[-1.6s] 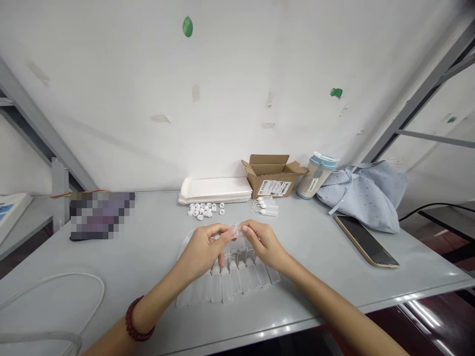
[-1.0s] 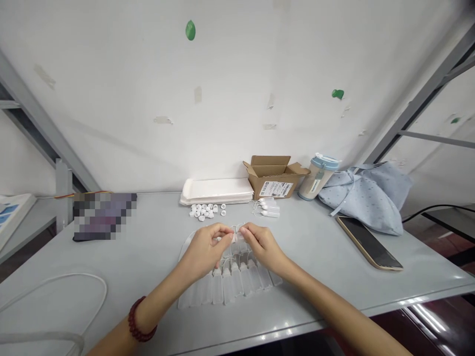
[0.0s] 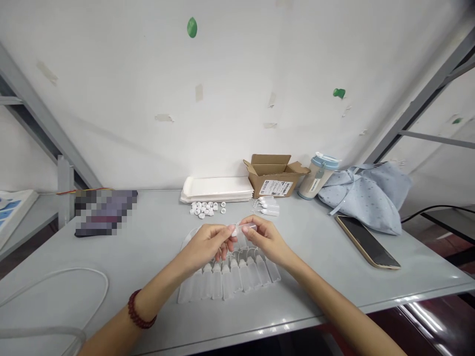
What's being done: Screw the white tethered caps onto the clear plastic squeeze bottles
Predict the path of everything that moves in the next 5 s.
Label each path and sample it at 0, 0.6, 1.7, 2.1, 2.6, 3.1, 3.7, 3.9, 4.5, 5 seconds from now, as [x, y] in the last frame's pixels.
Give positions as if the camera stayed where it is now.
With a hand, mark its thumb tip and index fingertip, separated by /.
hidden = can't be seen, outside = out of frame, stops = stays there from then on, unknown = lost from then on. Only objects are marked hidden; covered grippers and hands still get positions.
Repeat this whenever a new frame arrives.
clear squeeze bottle with white cap: [243, 228] [243, 232] [247, 223] [274, 212] [275, 216] stops
clear squeeze bottle: hidden hidden [241, 238] [241, 238] [241, 238] [241, 238] [241, 238] [241, 239] [251, 227] [255, 222]
small white cap: hidden hidden hidden hidden hidden hidden [198, 213] [200, 211] [209, 213] [217, 220]
left hand: [237, 226]/[235, 246] [236, 238]/[237, 246] [223, 221]/[225, 224] [199, 213]/[204, 214] [204, 216]/[209, 217] [201, 217]/[207, 218] [202, 212]/[203, 213] [203, 212]/[203, 211] [214, 214]/[211, 213] [222, 221]/[220, 219]
right hand: [242, 226]/[240, 230] [245, 224]/[248, 234] [251, 217]/[252, 225] [275, 213]/[270, 210] [277, 218]/[274, 214] [275, 218]/[273, 213] [252, 232]/[244, 232] [247, 237]/[239, 240] [251, 225]/[246, 230] [251, 226]/[251, 227]

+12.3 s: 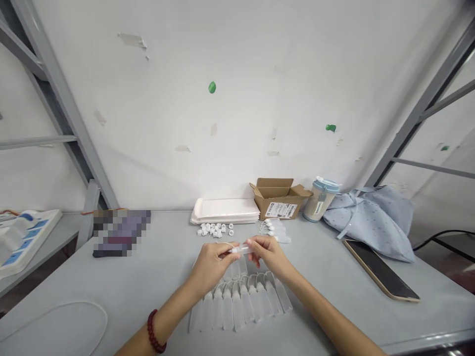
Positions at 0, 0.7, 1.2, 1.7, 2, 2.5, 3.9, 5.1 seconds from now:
left hand: [239, 255]/[242, 262] [241, 254]/[237, 270] [240, 254]/[238, 268] [240, 251]/[239, 270] [239, 255]/[243, 256] [242, 258]/[235, 274] [244, 255]/[227, 267] [241, 259]/[230, 271]

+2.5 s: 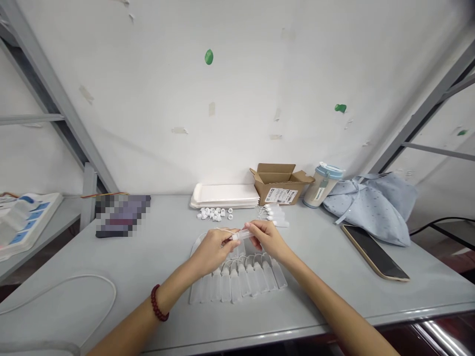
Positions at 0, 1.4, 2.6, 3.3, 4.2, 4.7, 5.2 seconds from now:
left hand: [240, 239]/[233, 254] [242, 237]/[225, 248] [239, 240]/[228, 251] [238, 228]/[234, 245] [242, 233]/[240, 244] [237, 235]/[240, 238] [240, 235]/[234, 251]
right hand: [245, 223]/[252, 240] [246, 227]/[244, 231] [245, 228]/[248, 235] [249, 225]/[242, 225] [253, 218]/[248, 223] [250, 222]/[248, 227] [249, 223]/[246, 229]

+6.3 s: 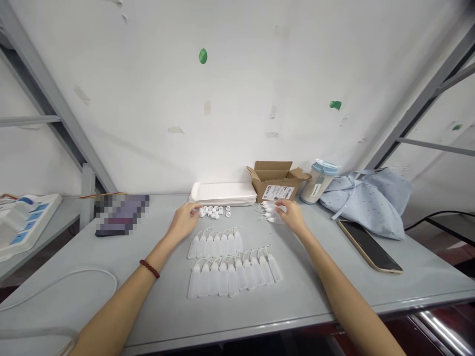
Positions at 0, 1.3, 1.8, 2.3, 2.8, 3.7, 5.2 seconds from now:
clear squeeze bottle: [238, 241] [238, 241] [238, 241] [238, 241] [238, 240] [241, 223] [233, 225]
small white cap: hidden [200, 218] [200, 219] [201, 219] [198, 217] [226, 219] [224, 222]
left hand: [198, 213]/[203, 208] [200, 223]/[204, 220] [200, 223]/[204, 221] [201, 223]/[204, 220] [198, 224]/[203, 220] [227, 222]/[230, 218] [227, 220]/[221, 221]

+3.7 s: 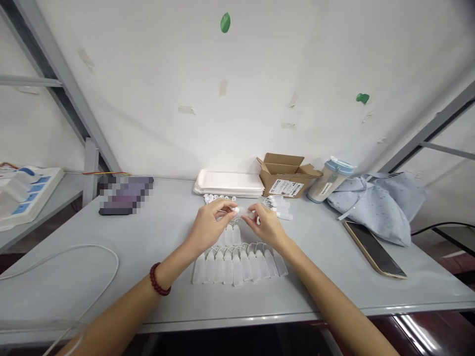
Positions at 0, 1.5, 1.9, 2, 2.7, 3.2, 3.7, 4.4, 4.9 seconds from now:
left hand: [237, 212]/[239, 208] [237, 211]/[230, 211] [238, 213]/[231, 213] [238, 212]/[234, 210] [240, 209]/[236, 226] [239, 208]/[232, 224] [238, 217]/[239, 212] [239, 211]/[233, 221] [240, 213]/[239, 220]

